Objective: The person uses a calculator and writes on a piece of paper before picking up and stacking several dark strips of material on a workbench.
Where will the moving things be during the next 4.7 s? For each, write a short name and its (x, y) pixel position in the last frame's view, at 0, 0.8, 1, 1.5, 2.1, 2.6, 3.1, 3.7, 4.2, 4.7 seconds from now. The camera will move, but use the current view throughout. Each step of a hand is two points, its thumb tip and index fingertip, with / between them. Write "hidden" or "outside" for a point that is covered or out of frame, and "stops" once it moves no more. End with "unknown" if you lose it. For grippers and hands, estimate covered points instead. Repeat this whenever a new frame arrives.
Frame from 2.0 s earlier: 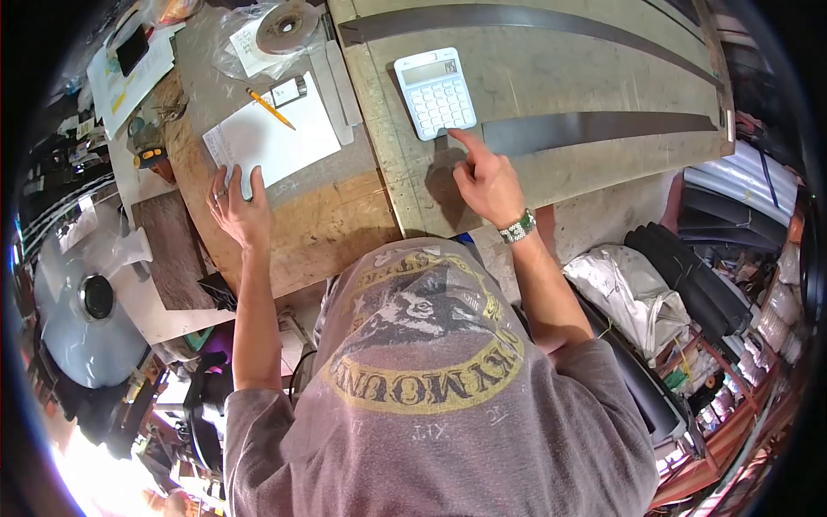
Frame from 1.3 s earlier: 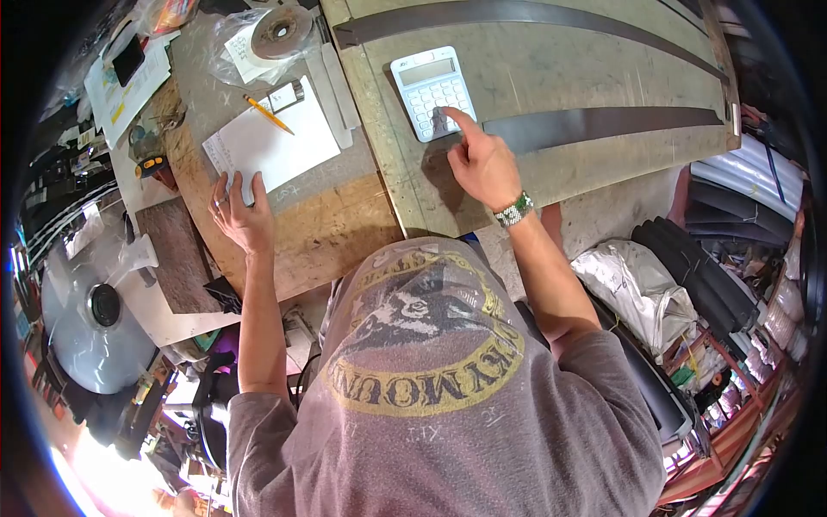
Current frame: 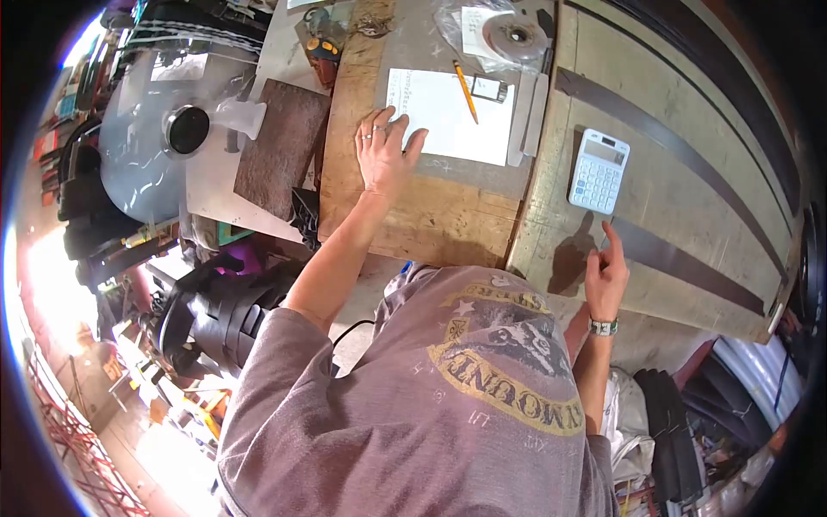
right hand: (596, 254)/(607, 222) (591, 242)/(603, 214) (589, 239)/(601, 209) (587, 230)/(594, 197) (605, 232)/(616, 200) (599, 243)/(611, 211) (594, 254)/(603, 223) (593, 254)/(601, 220) (591, 252)/(600, 220) (592, 239)/(602, 212)

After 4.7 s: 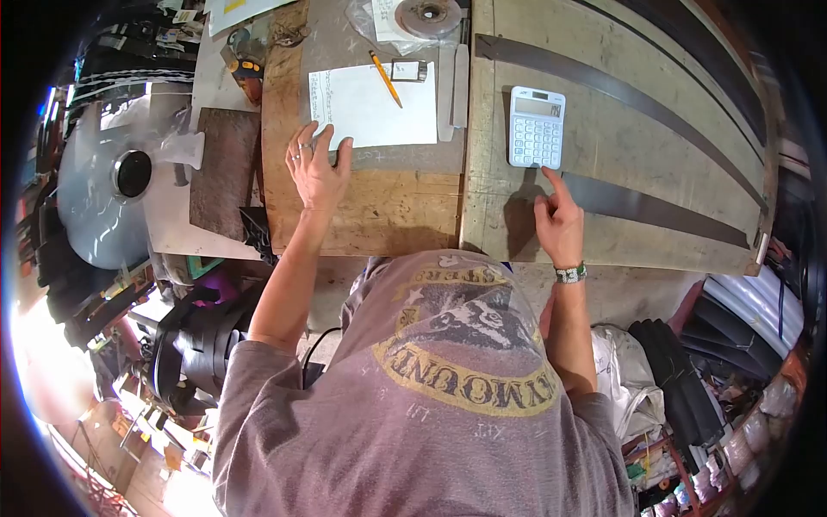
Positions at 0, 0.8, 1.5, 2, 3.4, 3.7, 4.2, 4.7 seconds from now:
right hand: (541, 198)/(546, 168) (553, 186)/(552, 153) (549, 183)/(549, 151) (542, 193)/(537, 161) (559, 198)/(557, 162) (556, 200)/(550, 165) (509, 214)/(492, 185) (516, 215)/(505, 193)

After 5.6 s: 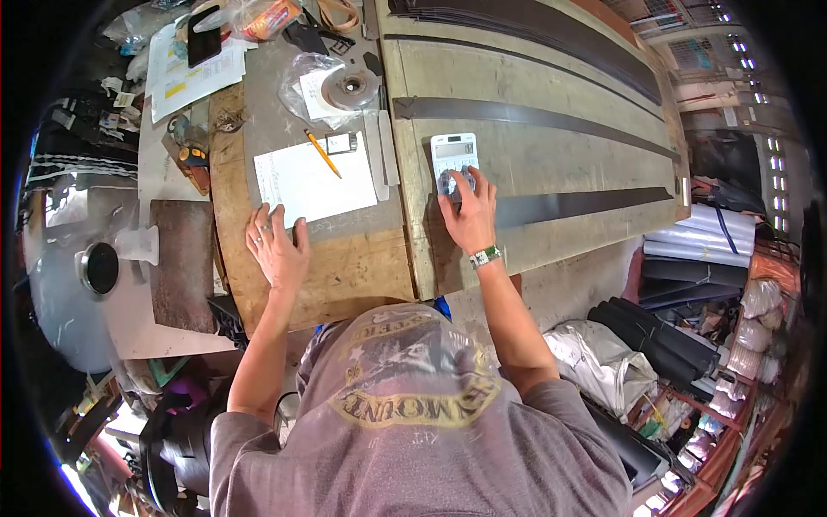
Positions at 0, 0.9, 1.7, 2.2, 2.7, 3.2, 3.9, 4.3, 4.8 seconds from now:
light blue calculator: (455, 165) (457, 162) (269, 62) (267, 69) stops
yellow pencil: (323, 154) (323, 154) (323, 154) (323, 154) (321, 152) (328, 251) (380, 297) (356, 267) (343, 249)
left hand: (300, 221)/(281, 208) (295, 222)/(274, 207) (297, 224)/(276, 208) (291, 221)/(270, 203) (276, 227)/(263, 213) (315, 242)/(315, 250) (377, 291)/(370, 295) (359, 268)/(352, 268) (347, 259)/(341, 257)
right hand: (445, 197)/(453, 171) (438, 190)/(481, 154) (250, 88)/(284, 45) (318, 138)/(323, 124) (327, 169)/(341, 164) (346, 268)/(358, 265) (385, 316)/(391, 311) (359, 293)/(369, 285) (344, 276)/(350, 270)

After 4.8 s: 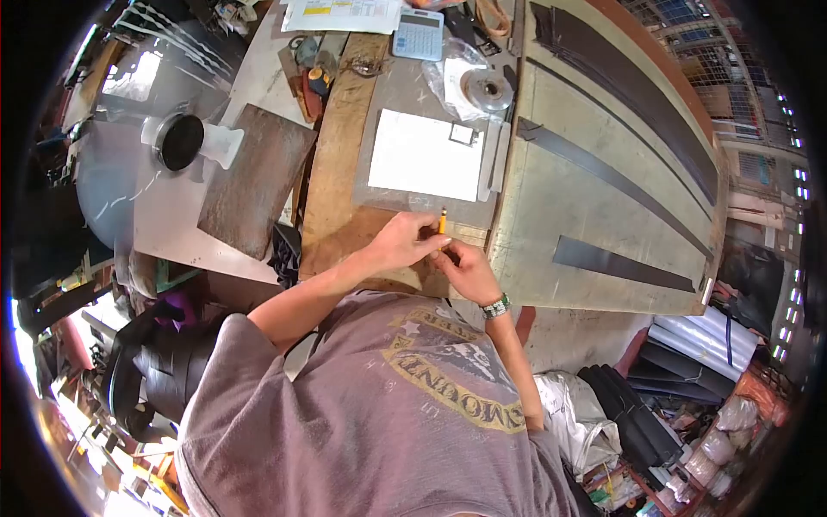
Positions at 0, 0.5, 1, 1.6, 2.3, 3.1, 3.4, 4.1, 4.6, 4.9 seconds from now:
yellow pencil: (442, 230) (470, 248) (464, 263) (438, 239) (426, 253) (428, 245) (433, 247) (440, 247) (437, 219) (440, 216)
left hand: (443, 239)/(434, 236) (466, 262)/(452, 251) (375, 174)/(376, 157) (371, 168)/(373, 153) (367, 170)/(371, 154) (365, 169)/(367, 158) stops
right hand: (434, 254)/(436, 251) (454, 268)/(453, 265) (443, 269)/(447, 268) (416, 245)/(419, 244) (404, 259)/(403, 254) (405, 252)/(404, 245) (413, 254)/(408, 244) (419, 252)/(415, 248) (415, 225)/(412, 221) (418, 224)/(414, 219)

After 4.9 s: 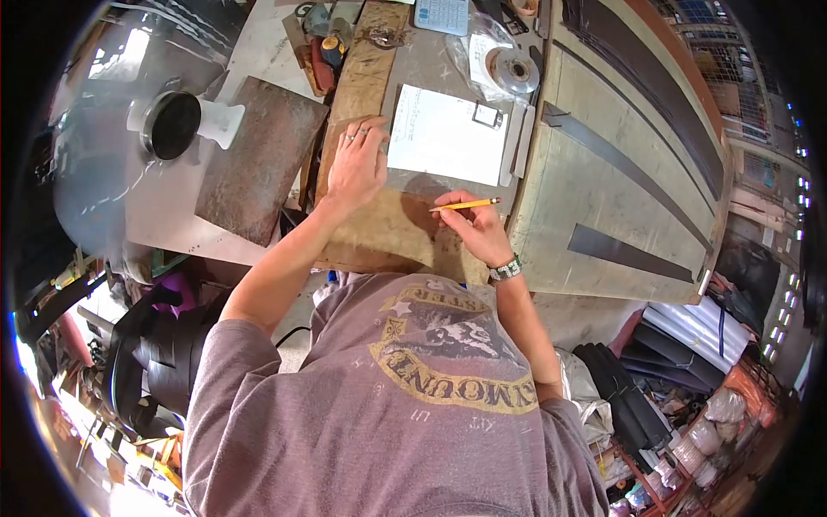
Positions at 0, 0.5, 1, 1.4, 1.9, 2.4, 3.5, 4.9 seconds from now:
yellow pencil: (465, 204) (461, 193) (468, 195) (466, 173) (447, 136) (436, 137) (441, 102) (435, 109)
left hand: (377, 150)/(383, 139) (379, 148)/(383, 137) (382, 135)/(388, 120) (388, 116)/(400, 98) (389, 114)/(398, 98) (388, 113)/(397, 98) (383, 130)/(392, 104) (384, 134)/(390, 108)
right hand: (443, 211)/(437, 205) (440, 204)/(439, 204) (444, 198)/(445, 199) (443, 172)/(441, 175) (418, 127)/(421, 126) (409, 124)/(416, 124) (413, 113)/(410, 110) (412, 121)/(410, 118)

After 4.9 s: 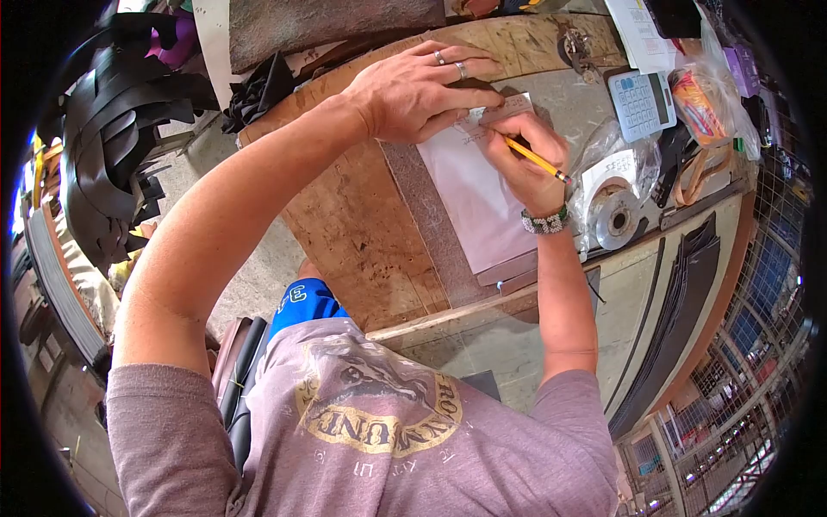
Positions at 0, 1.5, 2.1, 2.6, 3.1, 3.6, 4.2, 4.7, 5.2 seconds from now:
yellow pencil: (529, 154) (532, 154) (539, 155) (548, 158) (613, 177) (492, 325) (602, 407) (623, 405) (583, 462)
left hand: (455, 108)/(495, 97) (451, 110)/(500, 97) (453, 109)/(496, 98) (453, 112)/(501, 98) (458, 104)/(499, 91) (450, 96)/(487, 80) (372, 387)/(378, 382) (257, 482)/(264, 466) (260, 485)/(267, 468)
right hand: (495, 133)/(498, 128) (500, 130)/(501, 125) (503, 127)/(508, 122) (509, 131)/(515, 128) (602, 145)/(590, 148) (470, 297)/(471, 299) (587, 361)/(587, 360) (613, 358)/(617, 351) (574, 416)/(582, 407)

